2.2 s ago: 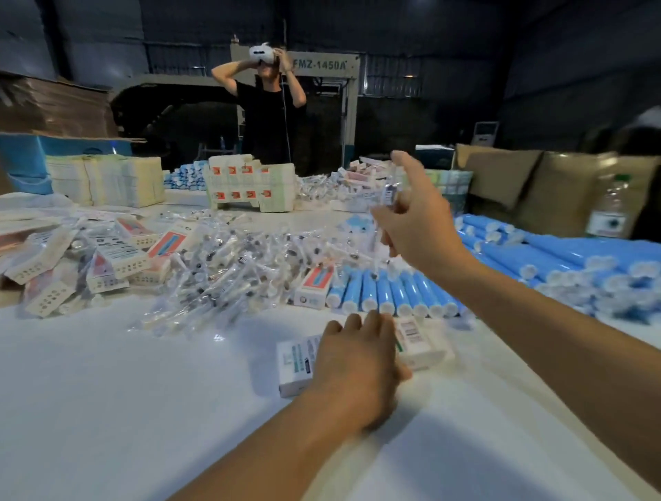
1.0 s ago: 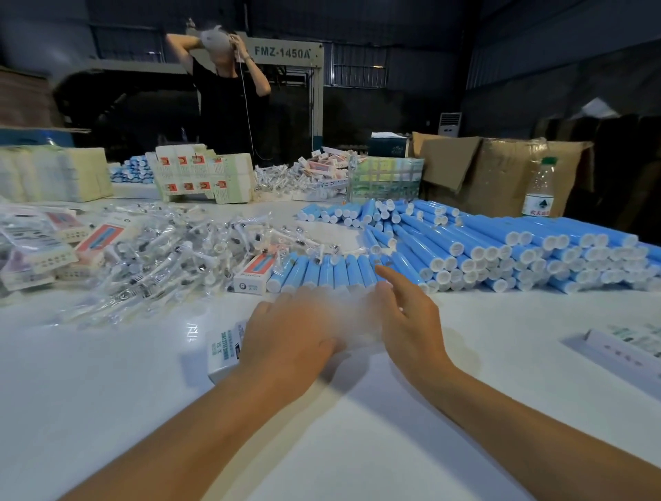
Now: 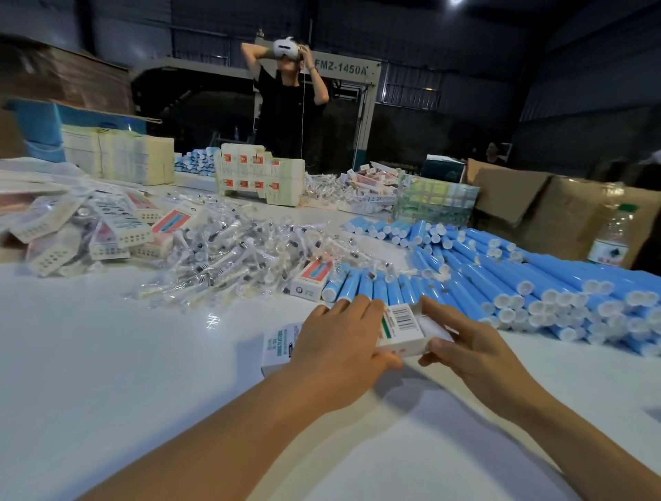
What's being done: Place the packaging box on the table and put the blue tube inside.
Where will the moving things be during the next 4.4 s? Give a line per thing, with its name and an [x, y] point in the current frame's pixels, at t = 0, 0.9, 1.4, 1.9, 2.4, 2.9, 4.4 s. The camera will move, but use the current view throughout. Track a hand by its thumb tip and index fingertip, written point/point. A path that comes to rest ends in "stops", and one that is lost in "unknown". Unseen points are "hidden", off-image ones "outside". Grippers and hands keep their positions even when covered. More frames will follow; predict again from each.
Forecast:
white printed packaging box: [346, 339] [356, 340] [356, 343] [359, 358] [359, 349] [357, 349] [350, 346]
left hand: [404, 343]/[385, 289] [419, 338]/[394, 287] [425, 342]/[398, 284] [417, 396]/[399, 338] [411, 374]/[391, 316] [412, 366]/[389, 311] [417, 345]/[395, 286]
right hand: [422, 341]/[415, 298] [436, 320]/[416, 310] [445, 310]/[425, 313] [426, 334]/[409, 313] [431, 323]/[413, 318] [428, 319]/[411, 311] [427, 328]/[429, 344]

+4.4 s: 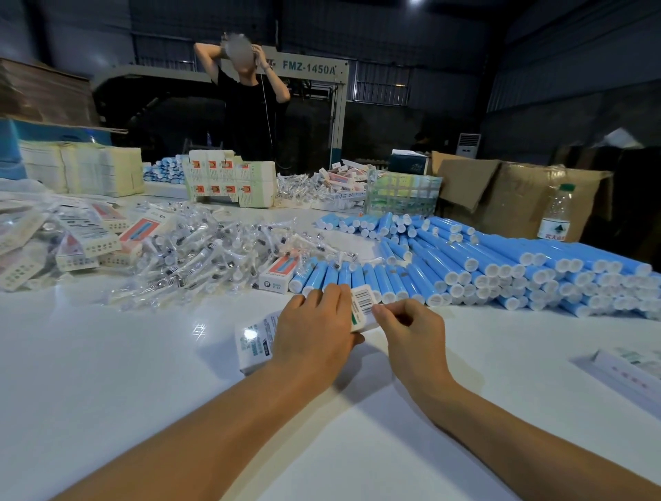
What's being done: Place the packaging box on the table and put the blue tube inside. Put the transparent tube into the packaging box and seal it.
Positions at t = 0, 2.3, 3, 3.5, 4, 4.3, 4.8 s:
white printed packaging box: [88, 231] [88, 231] [88, 231] [53, 218] [66, 181] [249, 200] [334, 302]
left hand: [367, 321]/[346, 270] [382, 357]/[381, 353] [347, 335]/[344, 340] [111, 252]/[115, 221] [63, 192]/[57, 166] [191, 213]/[197, 218] [269, 292]/[277, 315]
right hand: [376, 305]/[376, 318] [548, 347]/[547, 343] [377, 349]/[382, 356] unknown

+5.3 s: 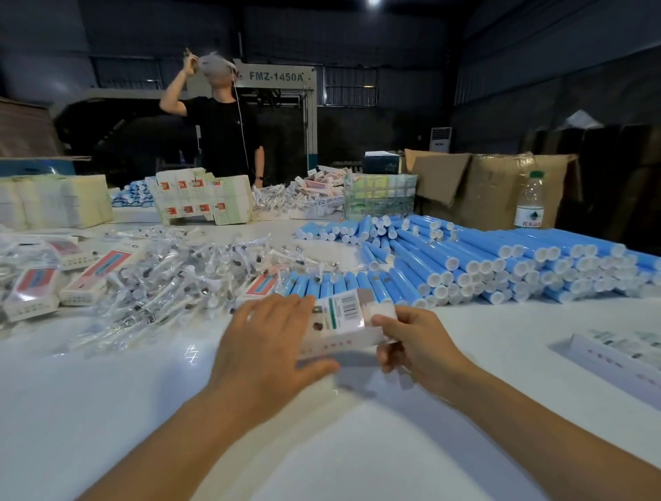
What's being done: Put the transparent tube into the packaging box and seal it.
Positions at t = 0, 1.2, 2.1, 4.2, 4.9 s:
white printed packaging box: [308, 329] [302, 342] [283, 360] hidden [296, 361]
left hand: [335, 355]/[304, 305] [363, 354]/[326, 347] [339, 344]/[317, 303] unknown
right hand: [371, 320]/[367, 329] [483, 239]/[482, 242] [403, 291]/[449, 263] unknown

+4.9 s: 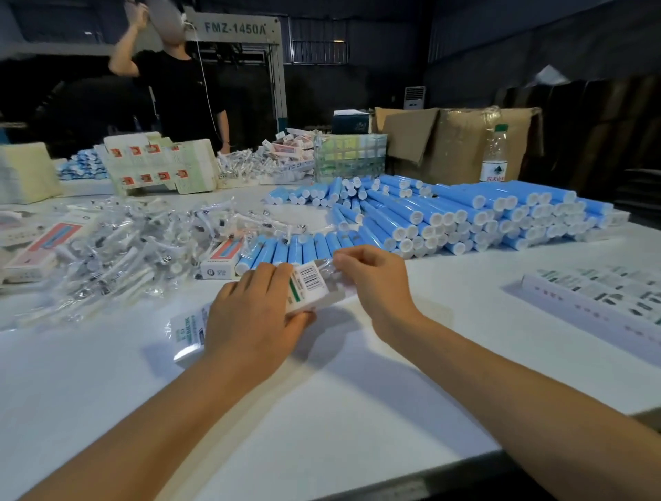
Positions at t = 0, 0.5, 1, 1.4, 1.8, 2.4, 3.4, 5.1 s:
white printed packaging box: [253, 312] [237, 304] [235, 314] [243, 315] [245, 319] [248, 319] [254, 317] [241, 313]
left hand: [305, 317]/[282, 275] [293, 294]/[260, 254] [296, 297]/[270, 258] [297, 330]/[275, 283] [301, 326]/[275, 282] [304, 315]/[282, 269] [306, 334]/[278, 282] [292, 331]/[281, 301]
right hand: [336, 261]/[333, 260] [331, 259]/[322, 246] [306, 282]/[296, 282] [314, 281]/[314, 245] [317, 278]/[316, 302] [304, 287]/[304, 280] [320, 282]/[304, 275] [277, 338]/[271, 263]

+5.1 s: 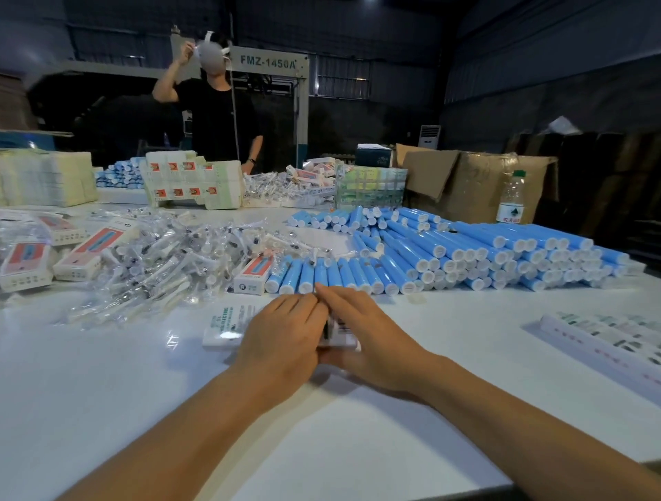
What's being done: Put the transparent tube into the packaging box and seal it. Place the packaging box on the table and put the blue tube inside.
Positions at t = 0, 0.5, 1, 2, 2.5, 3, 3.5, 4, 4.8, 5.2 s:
white printed packaging box: [281, 326] [490, 313] [606, 351] hidden hidden hidden hidden hidden hidden hidden
white printed packaging box: [26, 264] [26, 264] [26, 264] [26, 264] [144, 281] [232, 293] [301, 302] [300, 320] [283, 335] [285, 340]
right hand: [314, 354]/[313, 283] [508, 322]/[496, 299] [622, 357]/[634, 355] [355, 327]/[354, 335] unknown

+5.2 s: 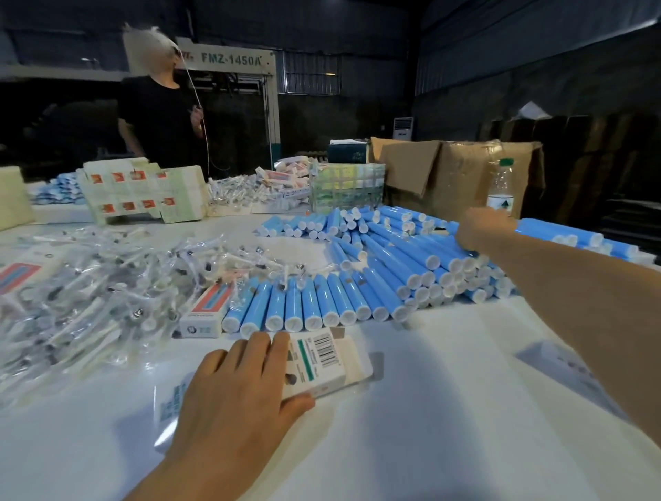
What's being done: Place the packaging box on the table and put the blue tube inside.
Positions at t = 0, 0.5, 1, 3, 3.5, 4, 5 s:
white printed packaging box: [253, 384] [257, 384] [259, 382] [252, 402] [249, 396] [246, 391] [265, 388]
blue tube with white cap: [460, 231] [448, 183] [409, 301] hidden hidden hidden hidden
clear wrapped applicator tube: hidden hidden hidden hidden [87, 358] [216, 231] [353, 331]
left hand: [313, 388]/[267, 352] [323, 379]/[291, 306] [321, 376]/[286, 312] [300, 389]/[281, 346] unknown
right hand: [472, 240]/[479, 238] [445, 184]/[448, 193] [399, 292]/[406, 297] [251, 277]/[250, 309] [121, 355]/[104, 363] [227, 198]/[220, 182] [362, 314]/[366, 326]

